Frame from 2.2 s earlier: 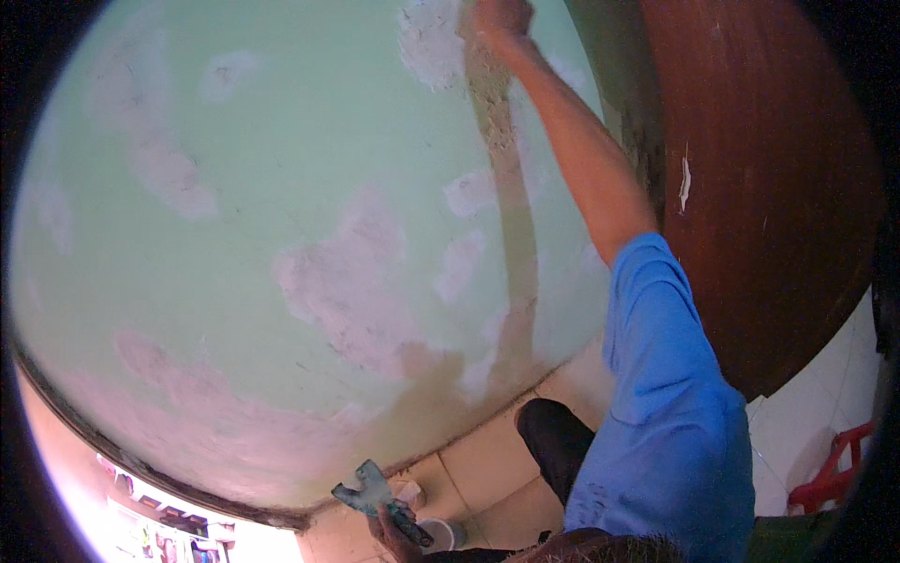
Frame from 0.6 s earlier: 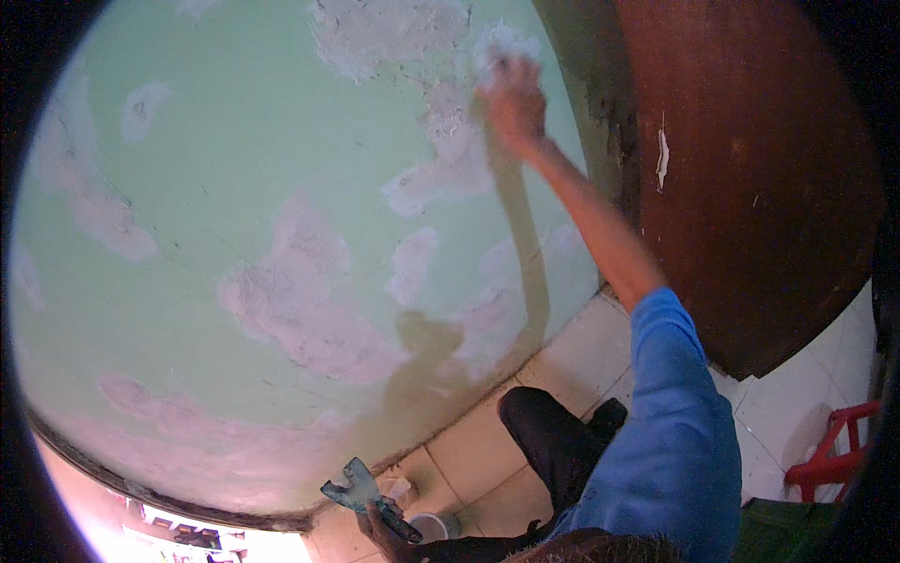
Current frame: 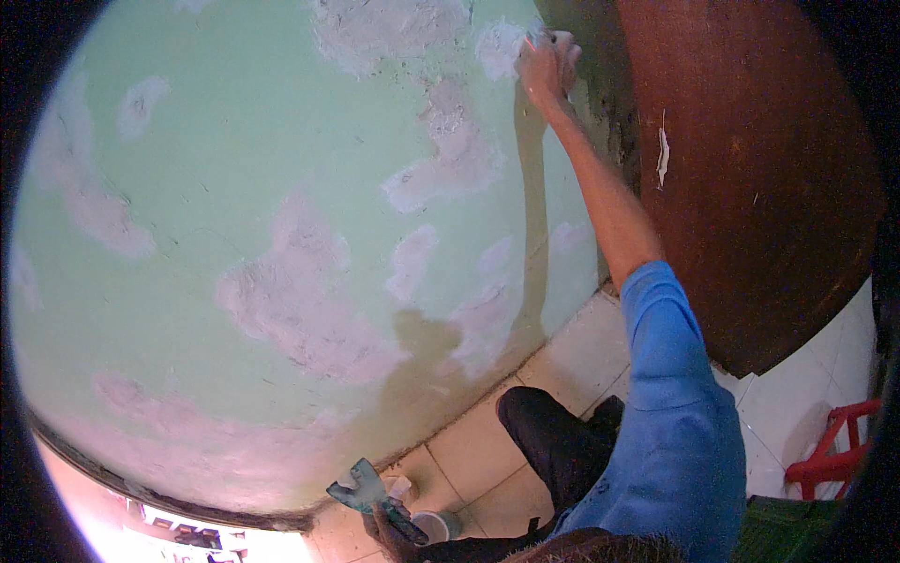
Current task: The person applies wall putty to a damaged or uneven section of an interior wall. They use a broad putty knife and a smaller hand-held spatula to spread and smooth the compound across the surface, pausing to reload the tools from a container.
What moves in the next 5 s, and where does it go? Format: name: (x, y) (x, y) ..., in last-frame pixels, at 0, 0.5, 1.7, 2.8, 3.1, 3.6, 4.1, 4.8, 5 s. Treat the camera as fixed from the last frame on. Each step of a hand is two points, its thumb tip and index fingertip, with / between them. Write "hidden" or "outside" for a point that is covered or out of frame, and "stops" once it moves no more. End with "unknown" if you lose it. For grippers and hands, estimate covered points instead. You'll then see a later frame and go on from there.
flat rectangular spatula with red edge: (540, 39) (533, 39) (427, 105) (496, 41) (505, 23) outside (493, 18) (469, 27) (452, 43)
right hand: (490, 74)/(507, 46) (507, 61)/(515, 34) (436, 127)/(428, 84) (494, 42)/(502, 39) (502, 24)/(503, 17) (474, 9)/(482, 3) (491, 20)/(495, 9) (476, 29)/(475, 12) (470, 30)/(468, 14)

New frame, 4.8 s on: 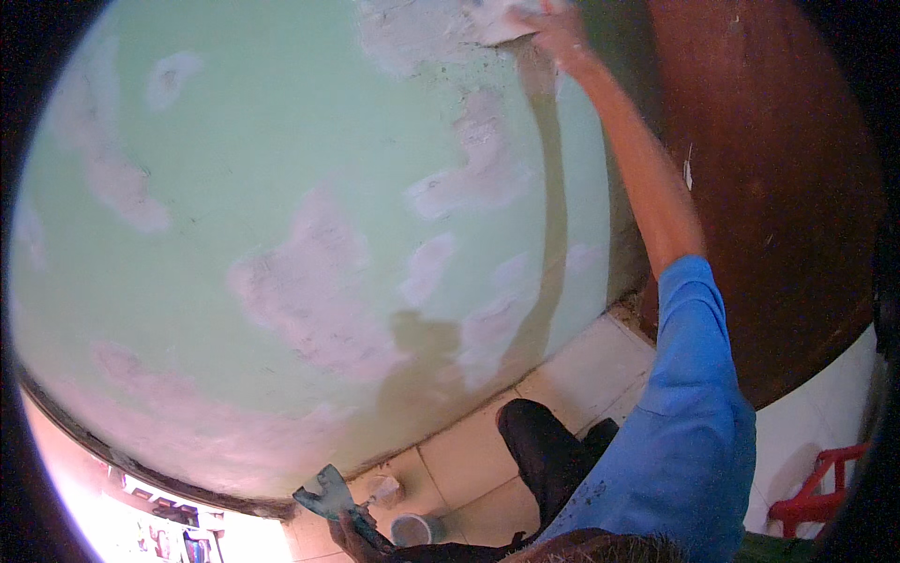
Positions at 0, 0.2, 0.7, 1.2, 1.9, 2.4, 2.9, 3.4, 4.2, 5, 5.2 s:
flat rectangular spatula with red edge: (503, 20) (483, 35) (512, 22) (539, 11) (532, 65) (525, 93) (562, 170) (530, 246) (542, 189) (553, 162) (601, 265)
broad teal putty knife: (336, 504) (335, 502) (337, 506) (332, 470) (327, 477) (324, 470) (321, 482) (317, 482) (323, 481) (325, 467) (329, 477)
left hand: (340, 513)/(344, 506) (339, 510)/(342, 504) (336, 505)/(341, 503) (332, 484)/(339, 481) (329, 488)/(337, 485) (328, 482)/(338, 479) (323, 488)/(331, 485) (321, 486)/(329, 483) (322, 492)/(330, 490) (326, 482)/(335, 482) (330, 481)/(339, 480)
right hand: (510, 22)/(510, 4) (504, 23)/(504, 6) (524, 14)/outside (528, 25)/(517, 13) (518, 85)/(506, 62) (535, 125)/(513, 104) (554, 188)/(556, 157) (534, 255)/(538, 245) (581, 219)/(573, 213) (588, 207)/(584, 203) (609, 252)/(602, 248)

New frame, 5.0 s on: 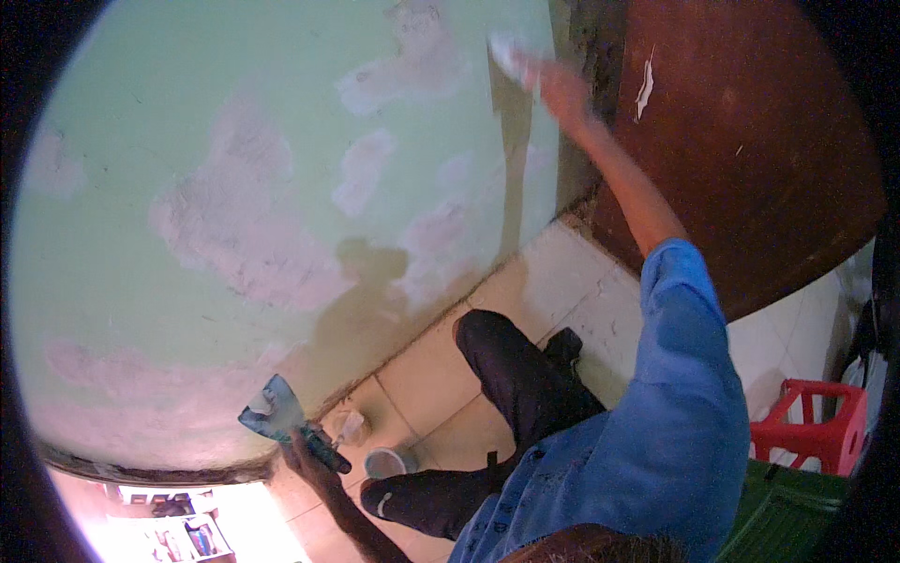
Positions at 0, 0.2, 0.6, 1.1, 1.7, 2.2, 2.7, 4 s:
flat rectangular spatula with red edge: (512, 58) (565, 168) (485, 176) (531, 74) (517, 165) (504, 185) (531, 165) (421, 395)
broad teal putty knife: (287, 418) (290, 429) (277, 417) (279, 425) (287, 436) (287, 441) (266, 461) (348, 499)
left hand: (291, 434)/(300, 432) (295, 433)/(303, 429) (286, 428)/(297, 421) (293, 431)/(305, 426) (314, 430)/(326, 424) (307, 442)/(315, 437) (318, 432)/(330, 423) (376, 486)/(380, 483)
right hand: (552, 106)/(546, 102) (575, 154)/(566, 150) (517, 153)/(491, 144) (557, 84)/(541, 73) (529, 174)/(521, 163) (516, 167)/(510, 158) (543, 169)/(535, 162) (430, 397)/(432, 395)

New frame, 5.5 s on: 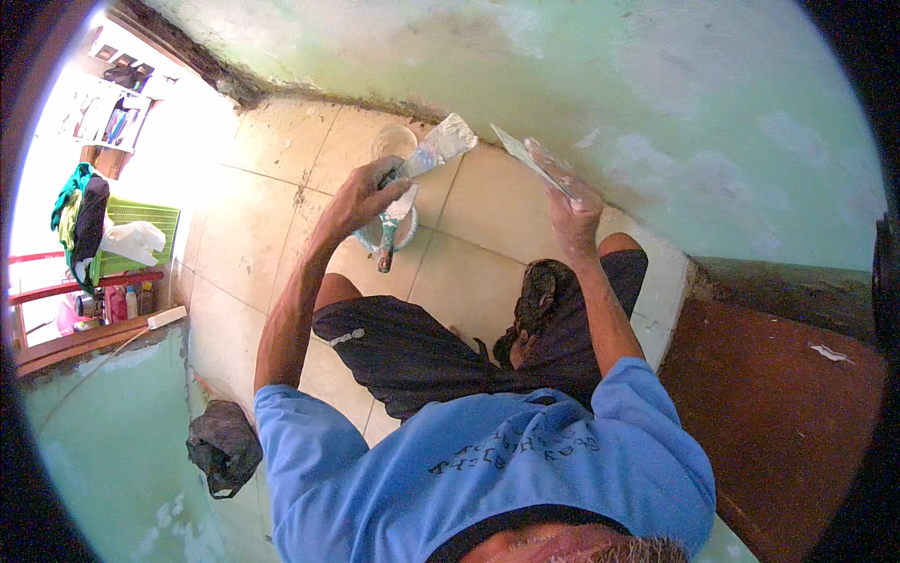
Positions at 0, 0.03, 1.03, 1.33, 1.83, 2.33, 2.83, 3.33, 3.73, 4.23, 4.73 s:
flat rectangular spatula with red edge: (532, 160) (522, 154) (545, 156) (554, 147) (550, 164) (560, 164) (576, 182) (521, 197) (534, 273) (526, 283) (525, 270)
narrow putty knife with dark handle: (429, 153) (435, 154) (473, 179) (485, 171) (533, 217) (619, 256) (640, 247) (571, 221) (392, 144) (361, 186) (361, 186)
left hand: (405, 184)/(398, 183) (409, 187)/(402, 187) (420, 210)/(415, 202) (414, 207)/(414, 196) (448, 220)/(443, 221) (451, 218)/(448, 213) (460, 214)/(446, 220) (442, 202)/(437, 188) (379, 152)/(380, 146) (390, 216)/(373, 217) (397, 231)/(382, 227)
right hand: (544, 185)/(541, 171) (542, 178)/(538, 162) (545, 180)/(542, 153) (553, 180)/(549, 174) (548, 185)/(548, 169) (550, 190)/(547, 184) (562, 190)/(563, 175) (539, 212)/(530, 193) (538, 280)/(541, 285) (532, 291)/(528, 292) (532, 275)/(530, 279)

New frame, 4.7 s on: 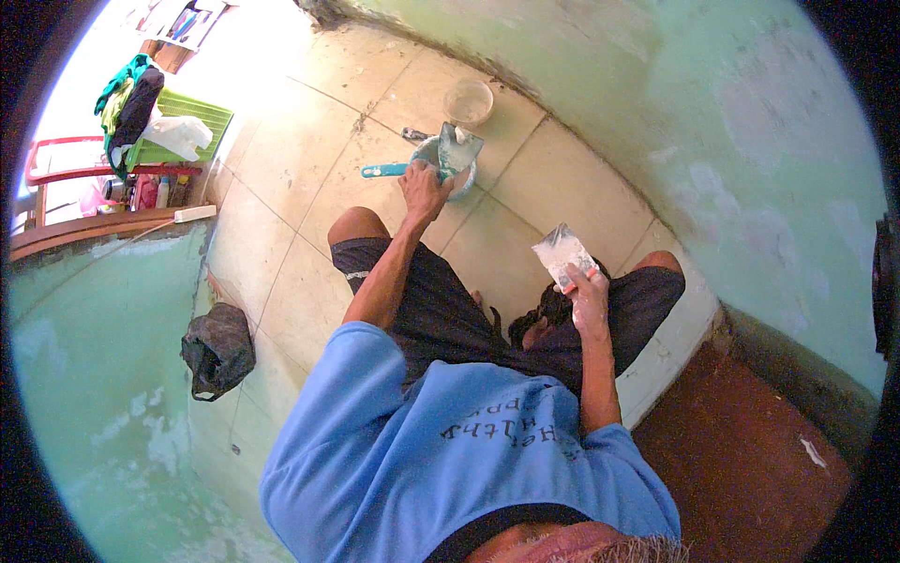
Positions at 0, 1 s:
flat rectangular spatula with red edge: (565, 258) (760, 249)
broad teal putty knife: (453, 159) (795, 382)
left hand: (449, 182)/(435, 174) (515, 166)/(510, 165)
right hand: (571, 265)/(568, 269) (761, 268)/(761, 245)

